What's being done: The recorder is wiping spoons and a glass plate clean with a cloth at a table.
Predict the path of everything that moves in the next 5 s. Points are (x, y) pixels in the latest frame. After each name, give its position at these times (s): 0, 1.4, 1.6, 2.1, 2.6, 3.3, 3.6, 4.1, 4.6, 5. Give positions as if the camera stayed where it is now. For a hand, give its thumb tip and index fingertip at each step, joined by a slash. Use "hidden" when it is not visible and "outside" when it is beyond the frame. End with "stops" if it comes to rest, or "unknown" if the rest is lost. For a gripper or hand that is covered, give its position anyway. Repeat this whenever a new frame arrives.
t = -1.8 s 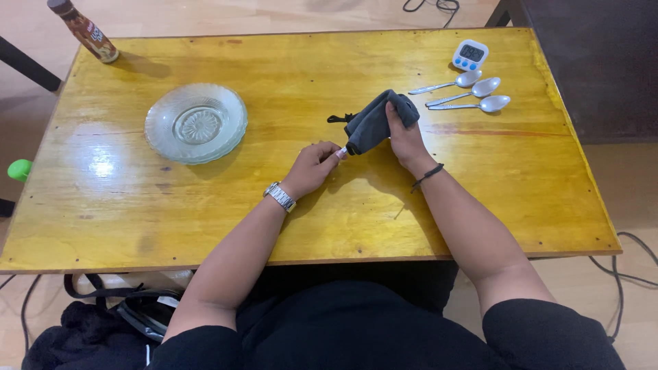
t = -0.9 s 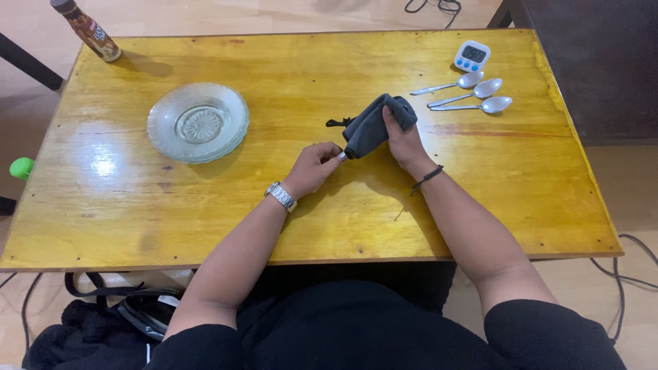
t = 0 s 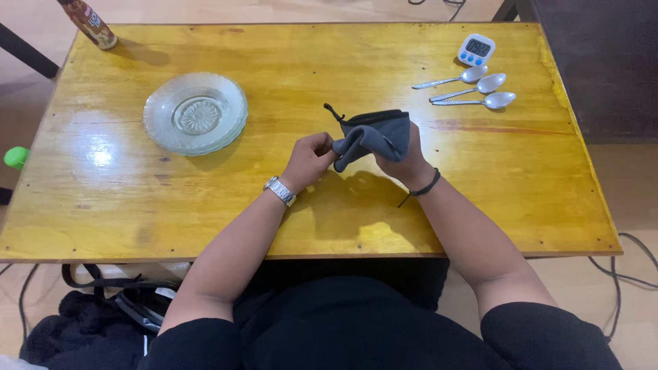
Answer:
dark grey cloth pouch: (372, 138) (382, 114) (355, 133) (332, 174) (336, 200) (376, 89) (376, 99) (370, 102) (354, 113) (370, 118)
metal spoon: hidden (349, 135) (389, 117) (426, 81) (463, 105) (458, 111) stops
clear glass plate: (195, 112) (195, 112) (195, 112) (195, 112) (195, 112) (195, 112) (195, 112) (196, 113) (260, 81) (352, 110)
left hand: (338, 152)/(334, 156) (336, 146)/(340, 149) (338, 150)/(331, 159) (388, 88)/(387, 97) (423, 105)/(422, 115) (225, 111)/(208, 89) (218, 141)/(216, 129) (214, 144)/(209, 141) (276, 128)/(293, 117) (361, 154)/(354, 122)
right hand: (360, 134)/(365, 140) (389, 102)/(393, 94) (349, 138)/(348, 129) (332, 182)/(331, 176) (343, 169)/(340, 156) (419, 111)/(383, 88) (398, 95)/(387, 87) (400, 96)/(385, 89) (392, 101)/(363, 95) (386, 110)/(371, 108)

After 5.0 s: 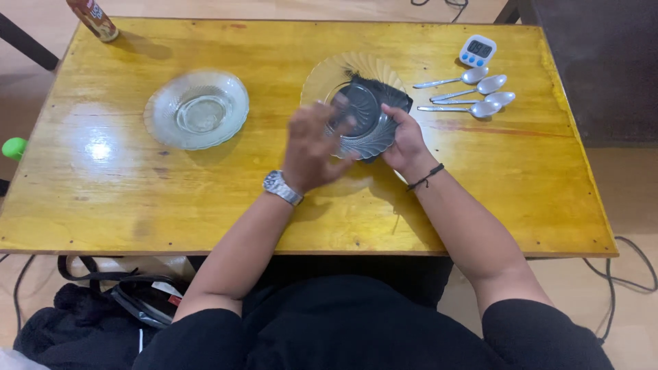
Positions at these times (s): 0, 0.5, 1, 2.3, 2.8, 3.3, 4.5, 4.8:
dark grey cloth pouch: (372, 115) (351, 130) (364, 119) (337, 155) (338, 155) (340, 153) (369, 119) (340, 141)
clear glass plate: (355, 106) (339, 131) (304, 102) (336, 128) (336, 128) (336, 127) (339, 133) (356, 144)
left hand: (363, 150)/(357, 117) (304, 113)/(309, 110) (262, 101)/(267, 96) (307, 111)/(295, 98) (306, 110)/(295, 106) (304, 109)/(292, 105) (311, 117)/(297, 109) (332, 121)/(297, 106)
right hand: (388, 107)/(373, 105) (398, 95)/(369, 119) (405, 94)/(367, 93) (383, 111)/(335, 118) (383, 112)/(343, 113) (394, 111)/(343, 111) (439, 99)/(370, 86) (411, 113)/(343, 116)

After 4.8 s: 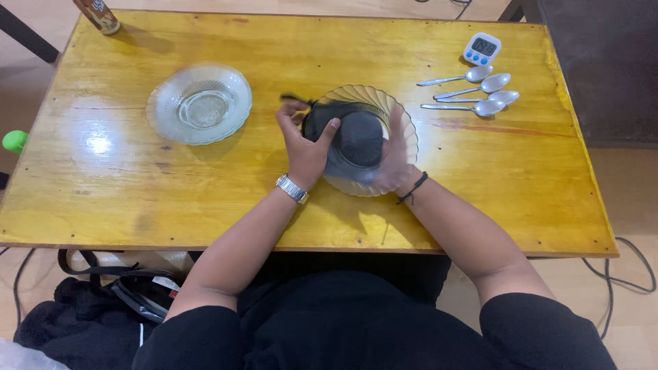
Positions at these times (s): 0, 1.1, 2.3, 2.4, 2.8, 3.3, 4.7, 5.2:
dark grey cloth pouch: (344, 137) (372, 115) (340, 145) (343, 142) (361, 124) (361, 122) (371, 119) (348, 138)
clear glass plate: (361, 140) (342, 126) (312, 95) (302, 89) (310, 98) (351, 141) (355, 138) (363, 148)
left hand: (336, 116)/(301, 101) (313, 110)/(306, 99) (279, 92)/(258, 85) (264, 88)/(249, 83) (275, 90)/(268, 91) (331, 120)/(302, 102) (330, 119)/(323, 127) (344, 122)/(310, 101)
right hand: (416, 109)/(348, 111) (438, 95)/(372, 90) (394, 111)/(339, 119) (399, 110)/(346, 119) (422, 96)/(357, 96) (425, 98)/(363, 99) (439, 95)/(369, 91) (412, 102)/(354, 110)

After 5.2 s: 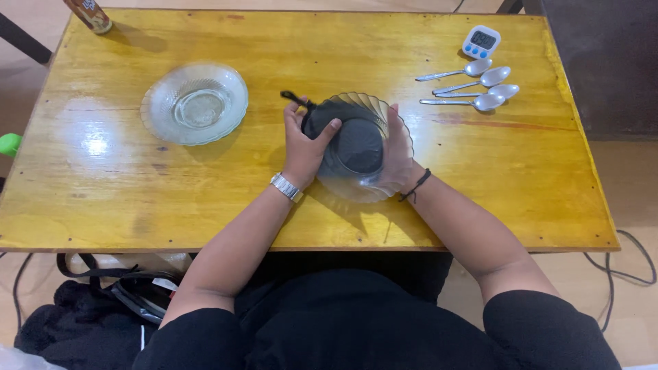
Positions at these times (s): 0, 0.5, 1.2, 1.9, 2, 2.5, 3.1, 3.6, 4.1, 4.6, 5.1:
dark grey cloth pouch: (344, 137) (337, 148) (374, 105) (337, 147) (339, 142) (363, 118) (365, 115) (362, 119) (354, 125) (340, 140) (340, 139)
clear glass plate: (360, 146) (329, 109) (321, 111) (316, 103) (308, 98) (303, 97) (312, 105) (318, 111) (321, 112) (333, 118) (334, 118)
left hand: (341, 120)/(305, 99) (291, 91)/(291, 92) (293, 110)/(281, 97) (287, 97)/(277, 102) (277, 92)/(267, 91) (273, 92)/(253, 85) (281, 100)/(272, 95) (286, 99)/(282, 96) (286, 98)/(283, 95) (299, 101)/(295, 99) (299, 102)/(295, 100)
right hand: (409, 99)/(350, 108) (400, 105)/(339, 115) (438, 92)/(371, 88) (395, 107)/(338, 120) (394, 107)/(336, 126) (426, 95)/(356, 94) (427, 94)/(355, 86) (419, 94)/(356, 92) (413, 98)/(350, 100) (392, 115)/(347, 124) (393, 119)/(349, 126)

